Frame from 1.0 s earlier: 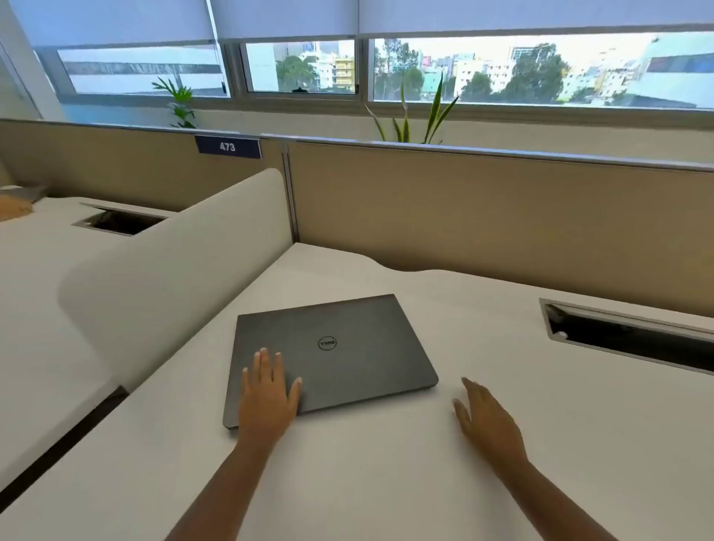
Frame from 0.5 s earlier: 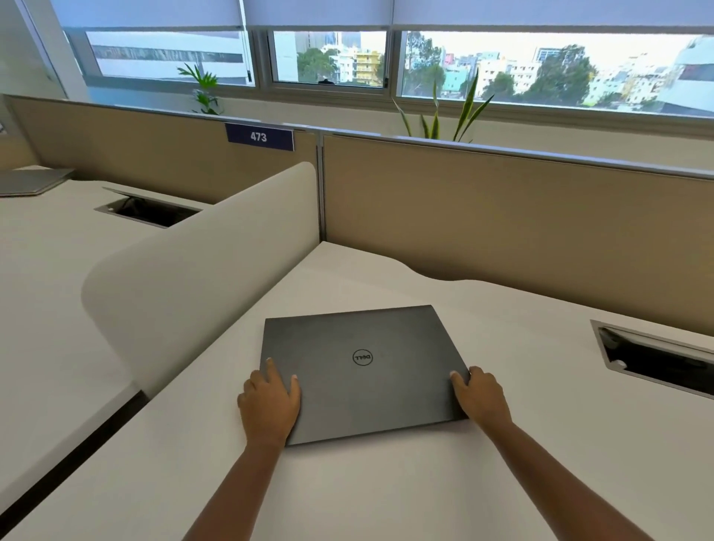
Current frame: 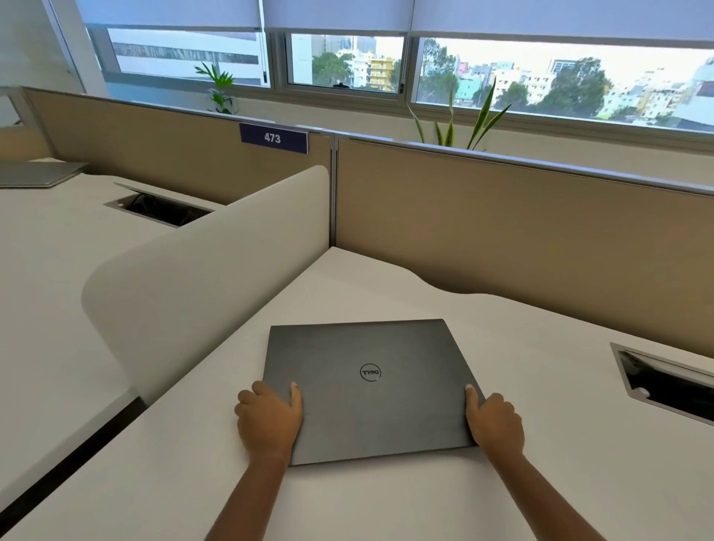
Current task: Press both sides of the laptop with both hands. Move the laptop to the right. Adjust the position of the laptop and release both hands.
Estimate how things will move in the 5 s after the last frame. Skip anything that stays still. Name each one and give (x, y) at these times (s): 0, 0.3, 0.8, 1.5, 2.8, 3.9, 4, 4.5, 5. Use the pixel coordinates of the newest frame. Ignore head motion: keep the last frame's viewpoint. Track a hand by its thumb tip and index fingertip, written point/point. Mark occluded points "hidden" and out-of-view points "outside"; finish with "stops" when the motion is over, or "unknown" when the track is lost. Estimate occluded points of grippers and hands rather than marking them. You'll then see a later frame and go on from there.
dark gray Dell laptop: (371, 384) (371, 384) (384, 408) (593, 480) outside outside outside outside outside
left hand: (295, 394)/(268, 408) (283, 375)/(256, 402) (285, 395)/(271, 438) (458, 427)/(451, 476) (653, 501)/outside (628, 530)/outside (632, 537)/outside outside outside
right hand: (473, 388)/(490, 409) (470, 382)/(482, 412) (489, 407)/(516, 453) outside outside outside outside outside outside

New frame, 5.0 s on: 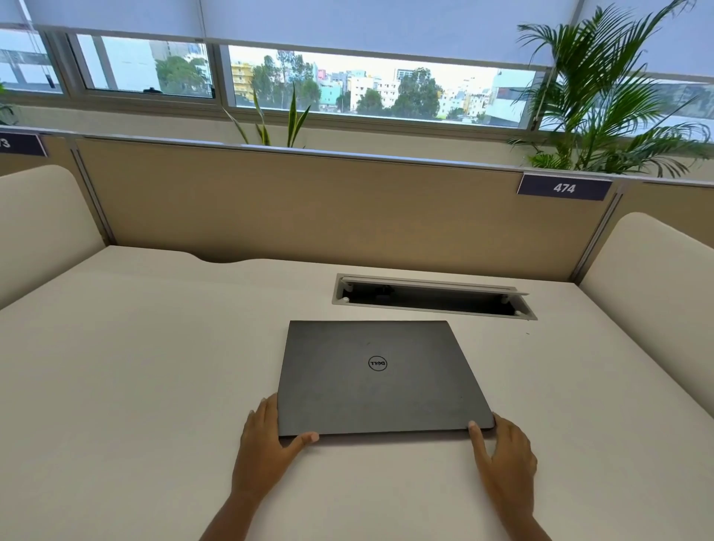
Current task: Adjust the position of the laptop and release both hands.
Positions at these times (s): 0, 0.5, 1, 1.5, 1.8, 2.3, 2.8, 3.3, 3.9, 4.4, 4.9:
left hand: (315, 429)/(281, 391) (310, 425)/(281, 386) (304, 418)/(280, 378) (305, 415)/(278, 376) (300, 416)/(274, 385) (295, 412)/(276, 383) (296, 409)/(275, 383) (297, 410)/(274, 385) (297, 413)/(272, 387) (294, 423)/(279, 436) (334, 420)/(321, 432)
right hand: (474, 431)/(490, 422) (469, 433)/(485, 424) (470, 440)/(481, 423) (484, 449)/(491, 418) (482, 452)/(486, 417) (471, 443)/(479, 417) (476, 435)/(479, 414) (478, 433)/(482, 413) (480, 432)/(484, 412) (462, 432)/(473, 427) (414, 414)/(414, 410)

